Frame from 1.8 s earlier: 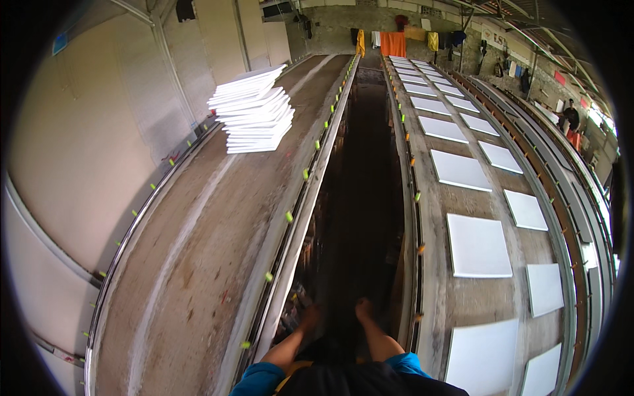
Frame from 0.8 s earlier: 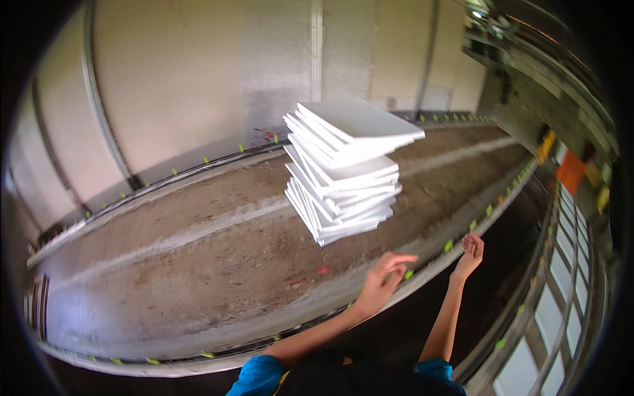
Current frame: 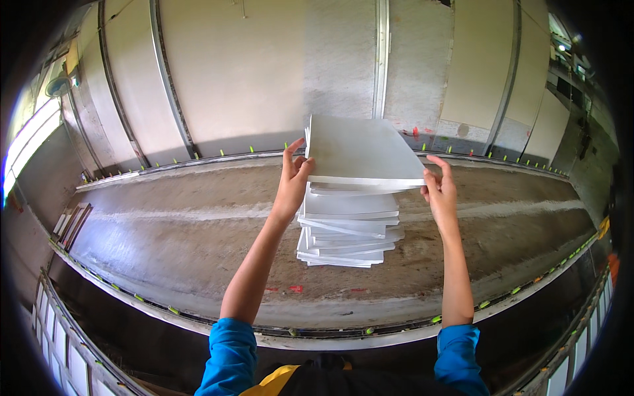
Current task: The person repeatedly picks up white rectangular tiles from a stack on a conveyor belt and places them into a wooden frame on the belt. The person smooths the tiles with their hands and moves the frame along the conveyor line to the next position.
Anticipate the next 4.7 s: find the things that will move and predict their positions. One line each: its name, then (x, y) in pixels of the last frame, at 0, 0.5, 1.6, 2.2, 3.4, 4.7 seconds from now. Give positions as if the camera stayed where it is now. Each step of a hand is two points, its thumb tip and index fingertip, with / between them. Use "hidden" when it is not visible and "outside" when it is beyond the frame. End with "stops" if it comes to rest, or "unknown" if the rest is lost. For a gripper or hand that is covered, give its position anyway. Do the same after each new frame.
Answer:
white rectangular tile with swirl stain: (362, 152) (229, 191) (87, 270) (71, 269) (62, 245) (83, 231)
left hand: (310, 159)/(302, 141) (171, 241)/(158, 204) (78, 287)/(70, 281) (65, 284)/(59, 285) (54, 252)/(54, 249) (69, 230)/(69, 226)
right hand: (423, 171)/(426, 159) (260, 186)/(276, 157) (92, 254)/(96, 251) (74, 257)/(77, 255) (66, 234)/(68, 234) (78, 223)/(84, 221)

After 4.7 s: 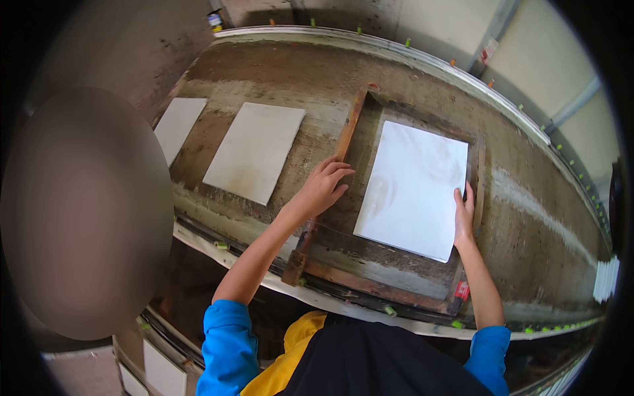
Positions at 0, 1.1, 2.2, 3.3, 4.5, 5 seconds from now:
white rectangular tile with swirl stain: (414, 190) (400, 199) (396, 199) stops
left hand: (343, 186)/(351, 170) (357, 176)/(356, 167) (352, 179)/(353, 172) (376, 200)/(355, 172) (400, 163)/(393, 139) (383, 144)/(373, 125)
right hand: (456, 189)/(462, 181) (441, 196)/(452, 187) (433, 193)/(446, 182) (431, 196)/(444, 186) (405, 164)/(413, 144) (426, 163)/(441, 146)

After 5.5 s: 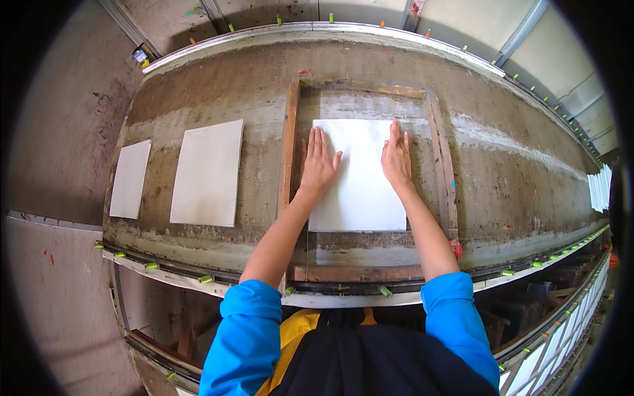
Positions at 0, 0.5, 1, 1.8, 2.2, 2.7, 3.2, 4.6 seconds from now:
wooden frame: (369, 180) (369, 180) (369, 180) (369, 180) (369, 180) (369, 180) (369, 180) (373, 162)
left hand: (339, 153)/(321, 131) (358, 207)/(339, 170) (362, 229)/(348, 178) (349, 149)/(318, 122) (349, 147)/(330, 120) (345, 142)/(322, 121) (354, 185)/(340, 153) (294, 168)/(278, 155)
right hand: (388, 142)/(399, 121) (374, 199)/(391, 170) (365, 229)/(381, 183) (377, 143)/(391, 121) (377, 138)/(383, 115) (375, 135)/(386, 117) (375, 181)/(390, 157) (446, 171)/(464, 160)

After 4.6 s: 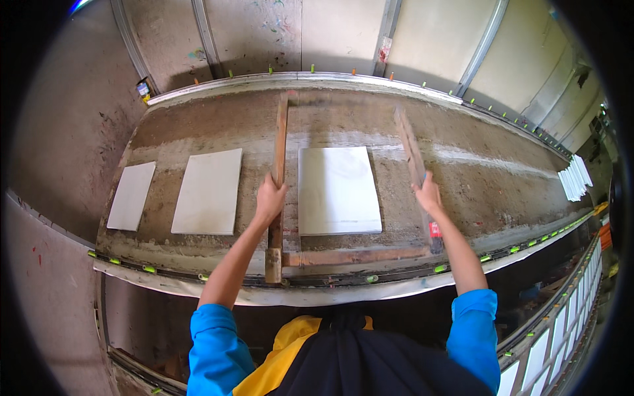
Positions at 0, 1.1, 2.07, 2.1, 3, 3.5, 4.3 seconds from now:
wooden frame: (351, 180) (437, 190) (440, 197) (440, 197) (445, 201) (507, 190) (507, 190)
left hand: (286, 186)/(272, 177) (398, 194)/(377, 179) (400, 200)/(385, 185) (400, 201)/(385, 185) (410, 204)/(395, 185) (510, 215)/(515, 199) (496, 273)/(495, 272)
right hand: (414, 185)/(428, 174) (472, 190)/(480, 178) (475, 201)/(483, 189) (476, 201)/(483, 190) (480, 205)/(487, 194) (536, 232)/(537, 226) (491, 306)/(489, 304)

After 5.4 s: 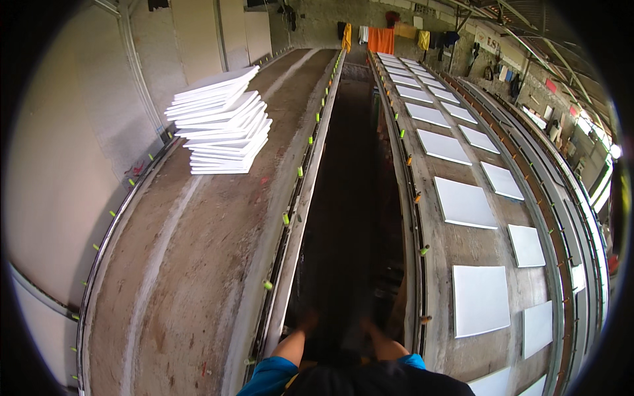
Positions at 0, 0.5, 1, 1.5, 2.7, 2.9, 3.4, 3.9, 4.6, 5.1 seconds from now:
white rectangular tile with dark specks: (218, 81) (218, 81) (218, 81) (218, 81) (225, 79) (219, 81) (228, 222) (354, 358) outside hidden
left hand: (320, 312)/(318, 313) (331, 258)/(330, 259) (357, 148)/(357, 146) (294, 107)/(294, 105) (231, 79)/(214, 84) (240, 86)/(216, 94) (305, 217)/(274, 246) (413, 319)/(423, 360) outside unknown
right hand: (358, 318)/(360, 314) (367, 264)/(369, 263) (366, 147)/(363, 147) (322, 89)/(318, 89) (259, 65)/(257, 57) (261, 73)/(263, 67) (260, 154)/(256, 154) (311, 305)/(285, 340) outside unknown

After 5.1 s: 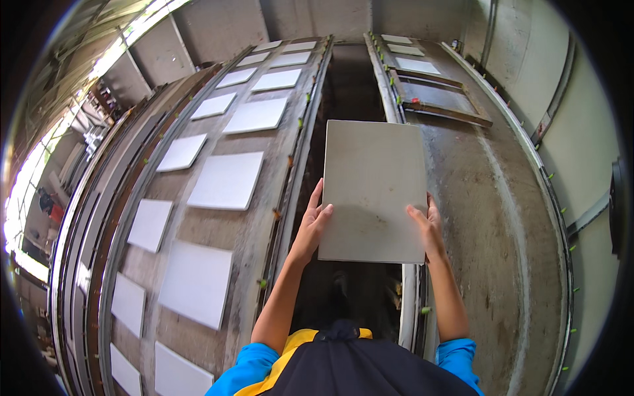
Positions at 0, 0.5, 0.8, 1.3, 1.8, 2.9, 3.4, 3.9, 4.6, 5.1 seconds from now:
white rectangular tile with dark specks: (373, 191) (387, 112) (395, 92) (422, 82) (447, 105) (436, 108) stops
left hand: (332, 207)/(322, 181) (358, 117)/(350, 102) (370, 92)/(367, 80) (402, 76)/(403, 69) (417, 71)/(421, 70) (427, 89)/(431, 88) stops
right hand: (410, 207)/(416, 188) (412, 124)/(420, 117) (415, 104)/(421, 101) (436, 91)/(441, 93) (457, 102)/(463, 113) (442, 107)/(447, 117) (442, 108)/(447, 119) (443, 108)/(447, 119) (443, 108)/(450, 119) (441, 114)/(450, 122)

